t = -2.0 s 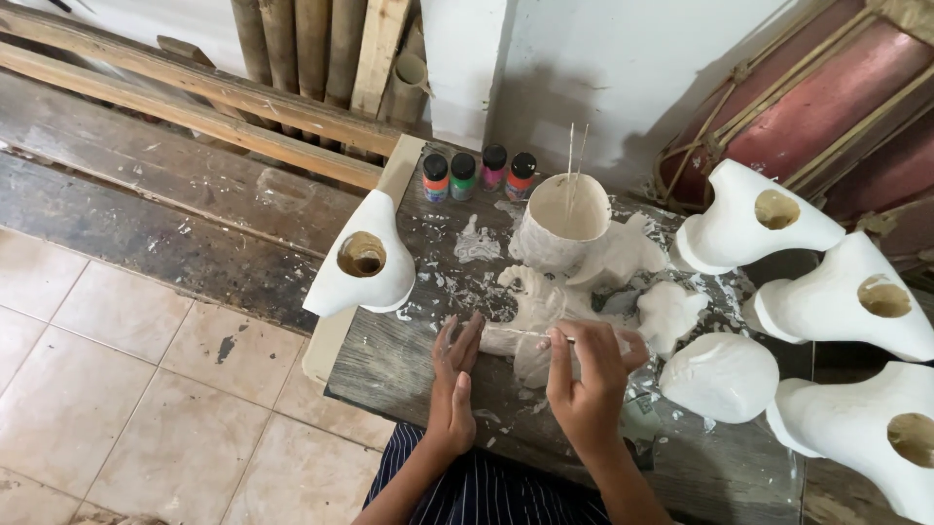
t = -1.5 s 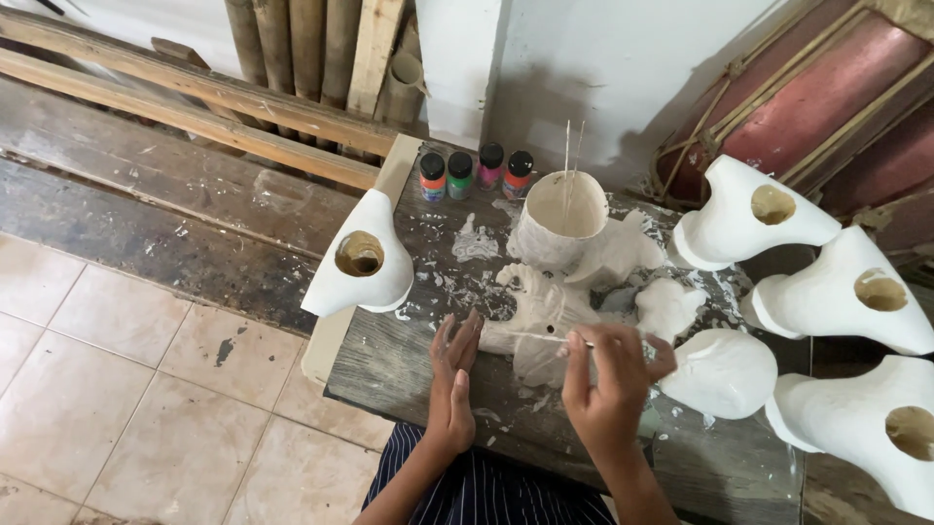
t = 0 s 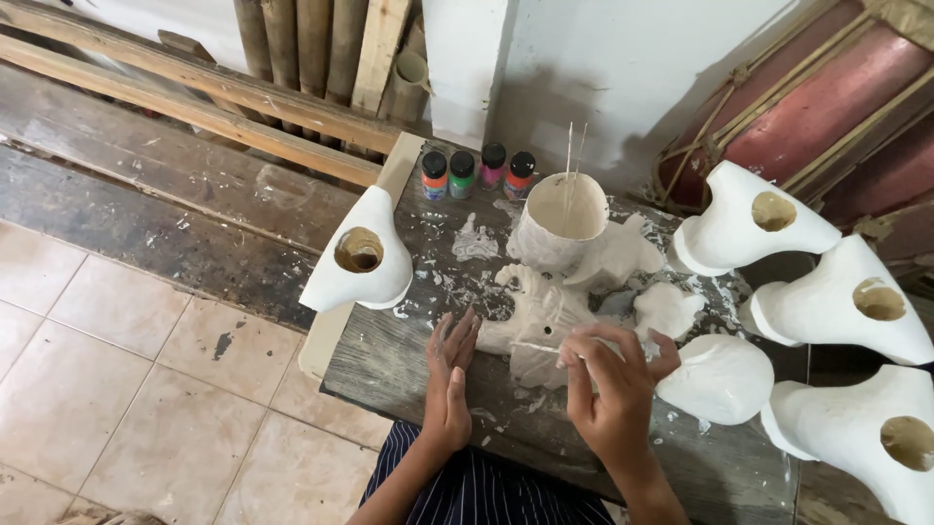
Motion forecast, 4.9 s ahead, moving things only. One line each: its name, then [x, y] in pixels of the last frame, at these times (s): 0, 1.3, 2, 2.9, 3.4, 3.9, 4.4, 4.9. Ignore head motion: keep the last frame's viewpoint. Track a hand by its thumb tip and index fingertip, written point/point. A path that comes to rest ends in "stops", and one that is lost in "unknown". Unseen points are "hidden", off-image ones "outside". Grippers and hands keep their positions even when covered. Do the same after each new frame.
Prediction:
thin paintbrush: [555, 350] [503, 371] [507, 375] [525, 379] [557, 366] [549, 370] [580, 341] [592, 325]
right hand: [570, 348]/[564, 355] [519, 398]/[519, 395] [526, 402]/[523, 405] [546, 404]/[539, 408] [582, 378]/[576, 385] [572, 374]/[565, 385] [609, 347]/[601, 353] [623, 323]/[615, 337]

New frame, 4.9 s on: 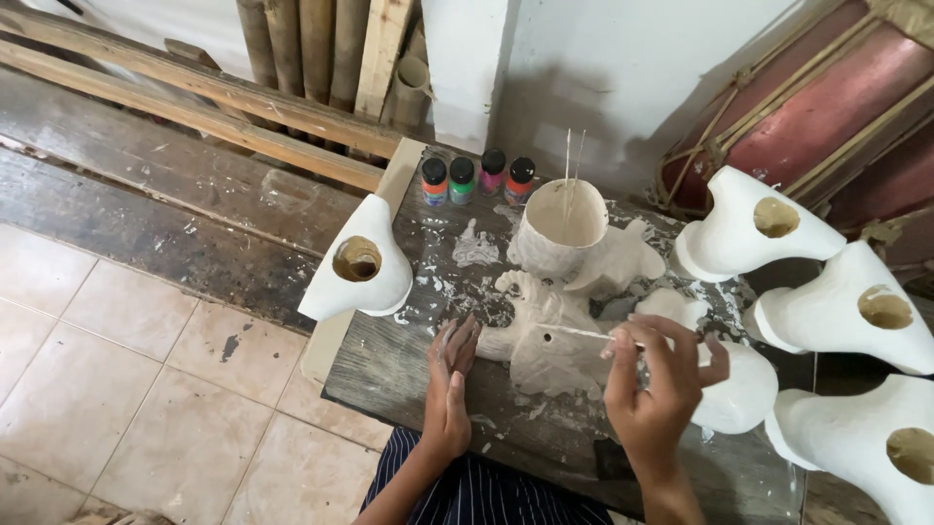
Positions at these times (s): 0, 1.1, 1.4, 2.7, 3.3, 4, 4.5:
thin paintbrush: [590, 334] [607, 334] [598, 330] [625, 313] [600, 306] [585, 320] [593, 324]
right hand: [621, 332]/[614, 346] [644, 332]/[638, 337] [632, 328]/[630, 332] [673, 313]/[668, 305] [636, 304]/[630, 313] [614, 317]/[604, 330] [633, 321]/[620, 329]

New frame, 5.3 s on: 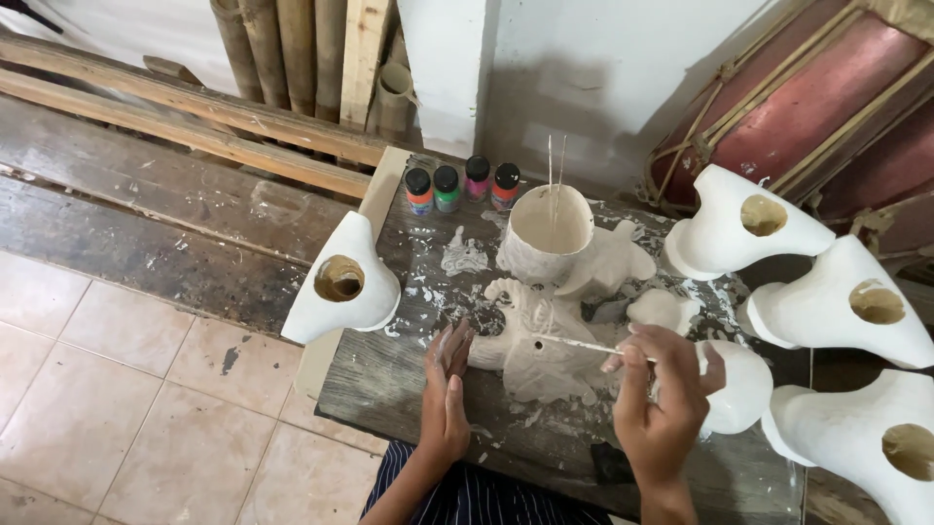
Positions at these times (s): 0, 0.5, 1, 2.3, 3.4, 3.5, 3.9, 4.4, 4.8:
thin paintbrush: [593, 347] [613, 347] [628, 344] [624, 319] [562, 219] [613, 230] [608, 360] [615, 365] [616, 363]
left hand: [452, 377]/[448, 330] [454, 378]/[449, 330] [455, 379]/[449, 330] [459, 376]/[453, 329] [454, 373]/[455, 329] [454, 371]/[454, 329] [462, 375]/[466, 334] stops
right hand: [636, 349]/[625, 350] [659, 353]/[655, 342] [679, 350]/[665, 347] [672, 315]/[658, 319] [578, 206]/[570, 215] [665, 227]/[649, 225] [655, 378]/[645, 366] [664, 383]/[649, 374] [658, 386]/[648, 376]

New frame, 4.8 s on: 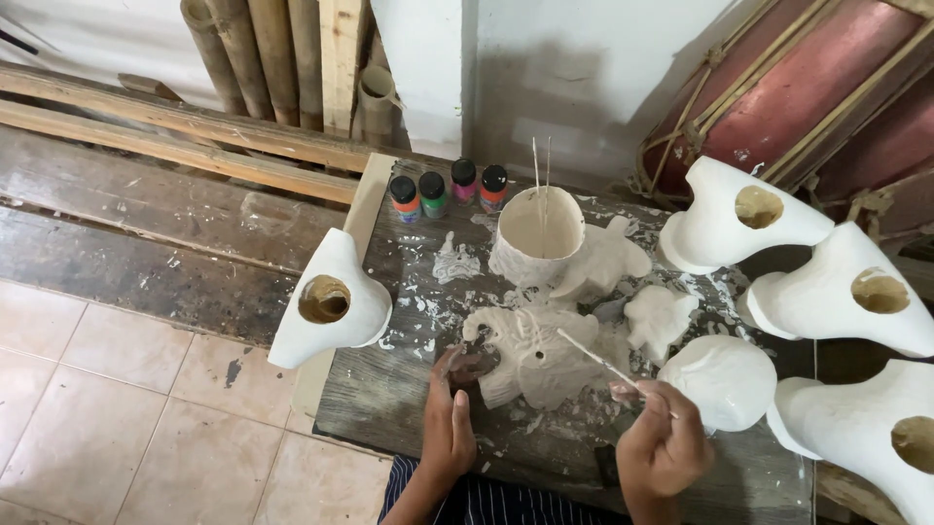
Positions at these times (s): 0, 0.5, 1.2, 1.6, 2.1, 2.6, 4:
thin paintbrush: [613, 370] [599, 365] [606, 361] [535, 384] [560, 374] [619, 365] [599, 365]
right hand: [656, 393]/[645, 382] [653, 394]/[641, 382] [658, 382]/[646, 372] [565, 428]/[558, 415] [587, 405]/[578, 399] [673, 388]/[659, 379] [643, 393]/[632, 382]

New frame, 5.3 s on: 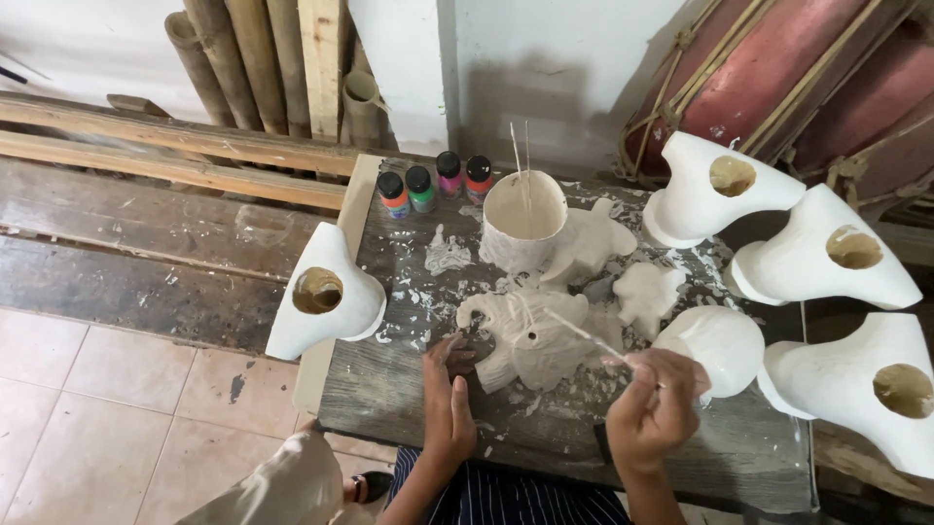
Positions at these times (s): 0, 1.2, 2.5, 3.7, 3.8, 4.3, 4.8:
thin paintbrush: [597, 341] [600, 348] [549, 375] [544, 395] [544, 387] [545, 410] [540, 404]
right hand: [649, 365]/[638, 359] [649, 366]/[642, 361] [579, 396]/[569, 393] [582, 420]/[571, 414] [576, 414]/[567, 404] [577, 424]/[570, 427] [573, 424]/[563, 420]

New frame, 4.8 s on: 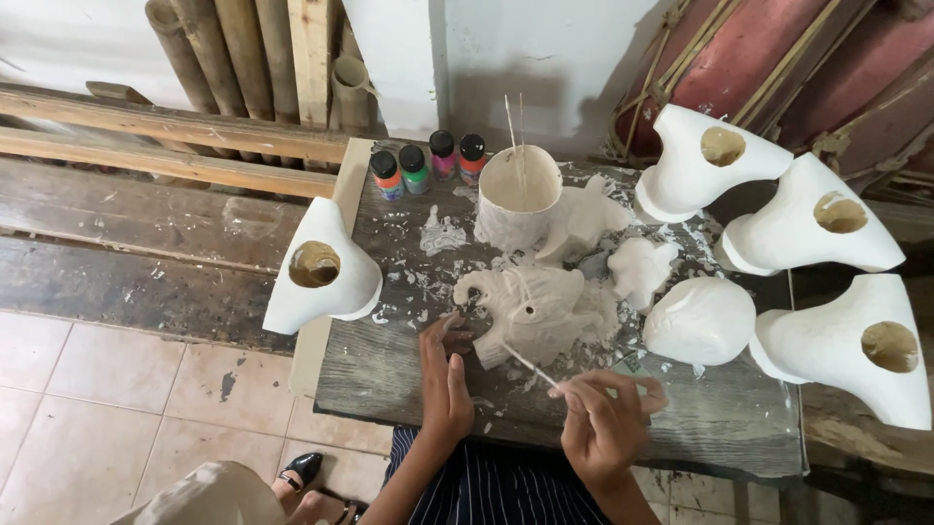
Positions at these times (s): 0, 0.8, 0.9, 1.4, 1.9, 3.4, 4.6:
thin paintbrush: [539, 373] [543, 372] [543, 373] [558, 374] [551, 373] [558, 380] [542, 398]
right hand: [572, 391]/[561, 388] [577, 389]/[572, 382] [575, 388]/[569, 386] [596, 390]/[582, 384] [587, 387]/[577, 383] [594, 391]/[581, 387] [577, 396]/[562, 400]

